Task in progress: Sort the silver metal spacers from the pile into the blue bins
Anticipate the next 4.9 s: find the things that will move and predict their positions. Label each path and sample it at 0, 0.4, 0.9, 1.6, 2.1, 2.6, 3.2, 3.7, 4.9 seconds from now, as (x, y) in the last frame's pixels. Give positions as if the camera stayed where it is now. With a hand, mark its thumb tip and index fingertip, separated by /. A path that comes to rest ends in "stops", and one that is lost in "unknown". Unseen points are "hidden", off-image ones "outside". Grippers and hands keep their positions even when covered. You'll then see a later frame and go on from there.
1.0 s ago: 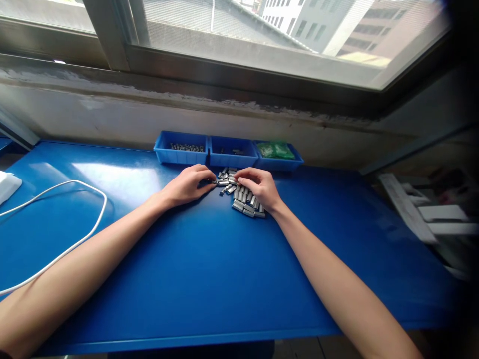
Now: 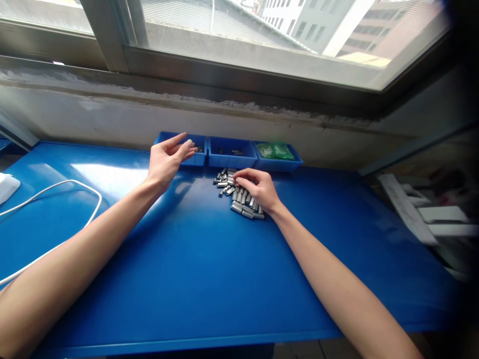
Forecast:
short silver spacer: (220, 195) (223, 197) (217, 180) (205, 156) hidden hidden hidden hidden hidden
left hand: (195, 142)/(191, 135) (225, 202)/(229, 196) (221, 184)/(221, 177) (207, 159)/(205, 154) (215, 179)/(221, 172) (214, 183)/(218, 182) (216, 181)/(214, 176) (195, 144)/(192, 141) (220, 189)/(220, 186)

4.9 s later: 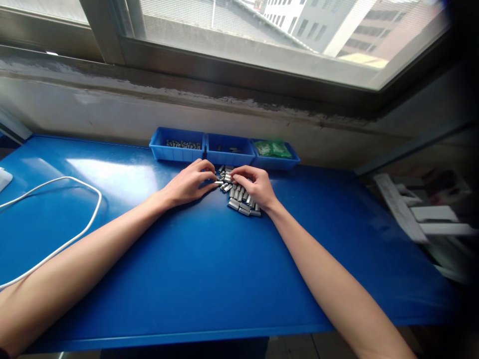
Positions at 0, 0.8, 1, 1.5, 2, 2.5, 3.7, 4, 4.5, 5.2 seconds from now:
long silver spacer: hidden (229, 160) (239, 141) hidden hidden hidden hidden hidden hidden hidden
short silver spacer: hidden hidden hidden hidden (218, 178) (207, 152) hidden hidden hidden hidden
short silver spacer: hidden hidden hidden hidden hidden hidden (221, 182) (221, 177) (186, 136) hidden
left hand: (218, 185)/(217, 183) (216, 172)/(217, 166) (218, 178)/(223, 174) (221, 187)/(226, 185) (219, 181)/(223, 178) (210, 152)/(205, 153) (222, 186)/(222, 185) (222, 181)/(219, 180) (189, 132)/(185, 132) (226, 193)/(230, 189)
right hand: (233, 176)/(230, 176) (231, 157)/(231, 158) (239, 139)/(241, 140) (237, 178)/(233, 177) stops

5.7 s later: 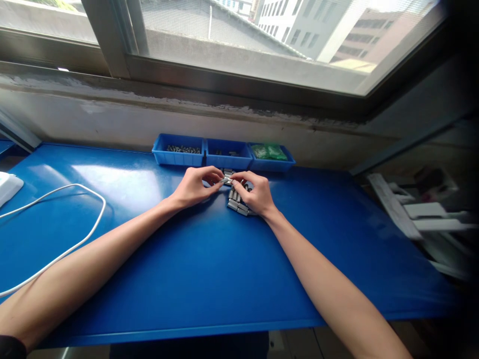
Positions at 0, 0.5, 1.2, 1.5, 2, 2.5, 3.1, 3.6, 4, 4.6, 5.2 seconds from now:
long silver spacer: (228, 181) (228, 165) hidden hidden hidden hidden hidden hidden hidden hidden hidden
short silver spacer: hidden hidden hidden hidden hidden hidden hidden hidden (211, 179) (205, 157) hidden
left hand: (225, 184)/(224, 180) (221, 176)/(218, 164) (218, 185)/(218, 184) (218, 183)/(219, 181) (224, 185)/(218, 182) (212, 163)/(211, 157) (213, 180)/(214, 173) (211, 181)/(216, 172) (209, 180)/(213, 178) (210, 159)/(205, 156) (218, 179)/(222, 174)
right hand: (234, 182)/(231, 180) (229, 165)/(229, 161) (233, 170)/(229, 166) (247, 163)/(239, 164) (236, 174)/(233, 179) (235, 174)/(232, 180) stops

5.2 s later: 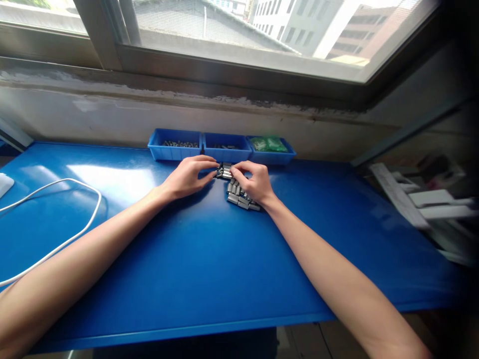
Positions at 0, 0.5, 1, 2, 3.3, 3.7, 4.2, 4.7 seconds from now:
short silver spacer: hidden hidden hidden hidden (220, 174) (215, 172) (200, 145) hidden
left hand: (217, 173)/(221, 168) (212, 176)/(216, 176) (211, 175)/(215, 174) (172, 127)/(173, 126) (217, 180)/(221, 178) (214, 176)/(218, 172) (203, 141)/(195, 144) (214, 158)/(214, 154)

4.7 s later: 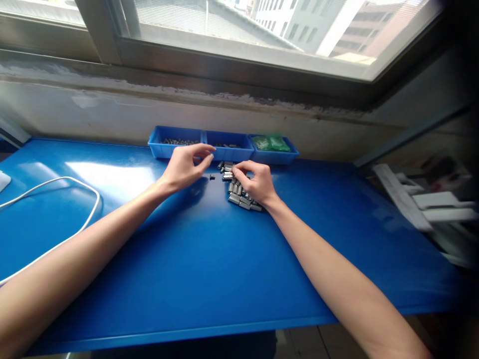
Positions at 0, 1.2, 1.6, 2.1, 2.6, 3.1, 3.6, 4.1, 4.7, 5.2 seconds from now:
short silver spacer: hidden hidden hidden hidden hidden hidden (213, 176) (214, 167) hidden hidden
left hand: (215, 157)/(216, 152) (215, 176)/(215, 176) (222, 166)/(218, 165) (184, 132)/(179, 125) (221, 184)/(227, 180) (214, 175)/(220, 170) (215, 177)/(219, 171) (218, 167)/(213, 166) (202, 149)/(210, 139) (218, 174)/(220, 176)
right hand: (234, 170)/(232, 175) (234, 170)/(231, 175) (234, 171)/(231, 176) (234, 171)/(232, 176) (233, 170)/(231, 175) (234, 170)/(231, 175) (233, 174)/(229, 176) (232, 175)/(229, 178) (232, 175)/(229, 176) (241, 164)/(237, 168)

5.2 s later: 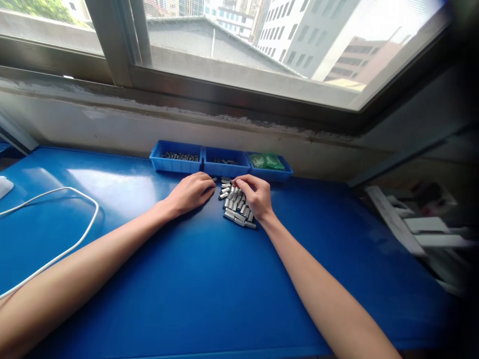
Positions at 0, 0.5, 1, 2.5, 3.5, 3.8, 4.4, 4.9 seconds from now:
pile of silver metal spacers: (237, 205) (237, 205) (237, 205) (220, 199) stops
left hand: (215, 189)/(216, 190) (215, 187)/(218, 188) (222, 185)/(210, 170) (209, 177)/(215, 172) (205, 198)/(211, 189) (204, 197)/(206, 193) (211, 189)/(207, 181) (214, 190)/(213, 164)
right hand: (237, 180)/(233, 184) (239, 179)/(234, 184) (224, 187)/(223, 180) (213, 211)/(214, 188) (218, 187)/(216, 185) (232, 179)/(225, 184) (225, 186)/(221, 188) (213, 188)/(215, 184)

